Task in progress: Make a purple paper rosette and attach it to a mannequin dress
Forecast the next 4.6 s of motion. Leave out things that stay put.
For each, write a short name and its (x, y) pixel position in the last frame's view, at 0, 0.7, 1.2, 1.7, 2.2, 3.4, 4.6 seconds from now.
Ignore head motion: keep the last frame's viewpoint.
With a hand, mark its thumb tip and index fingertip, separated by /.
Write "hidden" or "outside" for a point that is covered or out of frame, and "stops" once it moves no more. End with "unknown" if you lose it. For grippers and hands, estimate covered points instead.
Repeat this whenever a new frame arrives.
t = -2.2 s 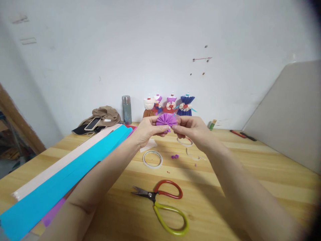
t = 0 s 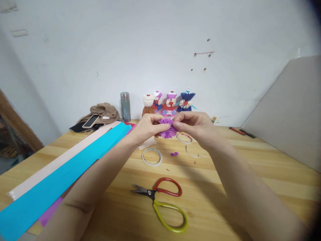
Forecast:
purple paper rosette: (168, 129) (173, 124) (168, 118) (169, 124) (169, 125) (166, 124) (140, 178)
left hand: (174, 126)/(167, 131) (176, 135)/(174, 131) (172, 120)/(170, 121) (171, 124)/(170, 127) (171, 129)/(168, 130) (169, 126)/(167, 127) (139, 159)/(140, 161)
right hand: (169, 124)/(176, 127) (175, 117)/(181, 120) (175, 119)/(180, 123) (174, 118)/(176, 118) (176, 117)/(177, 121) (170, 123)/(176, 126) (159, 165)/(161, 162)

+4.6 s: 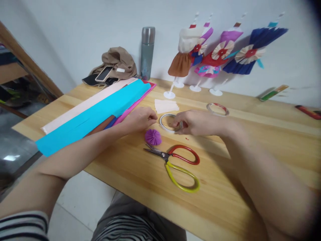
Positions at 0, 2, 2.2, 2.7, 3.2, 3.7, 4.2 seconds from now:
red and yellow scissors: (173, 161) hidden (193, 146) (188, 143) (186, 145) (189, 143) (188, 144)
white tape roll: (169, 123) (160, 107) (161, 108) (168, 114) (171, 119) stops
left hand: (154, 121)/(155, 123) (157, 118)/(156, 119) (158, 120)/(156, 121) (162, 126)/(159, 127) (166, 130)/(163, 131) stops

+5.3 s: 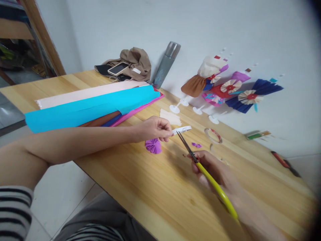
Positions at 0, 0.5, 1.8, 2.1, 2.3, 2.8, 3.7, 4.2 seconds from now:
red and yellow scissors: (201, 169) (192, 167) (194, 171) (185, 181) (179, 188) (179, 184) stops
white tape roll: (182, 129) (183, 131) (181, 133) (183, 140) (183, 142) (182, 141) (180, 137) (181, 138)
left hand: (172, 135)/(169, 137) (170, 141)/(168, 141) (168, 139)/(165, 141) (174, 145)/(171, 147) (176, 141)/(174, 143) (173, 138)/(173, 140) (174, 137)/(174, 138) (175, 138)/(175, 138)
right hand: (191, 171)/(188, 161) (181, 169)/(183, 163) (184, 174)/(185, 166) unknown

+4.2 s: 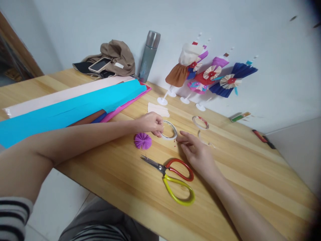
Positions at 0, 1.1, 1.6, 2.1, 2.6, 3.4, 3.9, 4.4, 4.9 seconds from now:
white tape roll: (168, 130) (169, 132) (168, 132) (168, 132) (169, 132) (168, 134) (165, 136) stops
left hand: (163, 131)/(162, 131) (167, 134)/(163, 133) (167, 133)/(163, 133) (166, 128)/(164, 129) (166, 128)/(164, 129) (173, 136)/(170, 137) (174, 137)/(170, 138) unknown
right hand: (182, 144)/(178, 133) (178, 150)/(170, 149) (172, 152)/(169, 152) (176, 152)/(166, 150) (190, 138)/(186, 138) (178, 131)/(176, 129) (176, 131)/(176, 137) (167, 135)/(164, 140) (173, 128)/(168, 128)

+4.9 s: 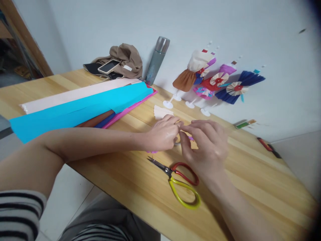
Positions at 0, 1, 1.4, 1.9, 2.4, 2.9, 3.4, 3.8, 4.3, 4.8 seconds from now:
left hand: (172, 135)/(181, 134) (174, 132)/(184, 130) (169, 134)/(172, 137) (171, 137)/(176, 140) unknown
right hand: (182, 132)/(178, 132) (181, 135)/(173, 121) (183, 135)/(175, 137) (183, 134)/(176, 136) (180, 135)/(174, 125) (191, 127)/(191, 133) (192, 126)/(191, 133) (191, 126)/(190, 133) (187, 128)/(188, 135) (187, 129)/(188, 135)

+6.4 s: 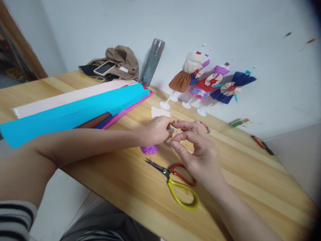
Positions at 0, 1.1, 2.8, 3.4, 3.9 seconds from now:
white tape roll: (172, 136) hidden hidden (186, 135) (186, 129)
right hand: (171, 140)/(172, 145) (175, 136)/(169, 136) (185, 138)/(184, 140) (198, 138)/(191, 135) (193, 132)/(190, 132)

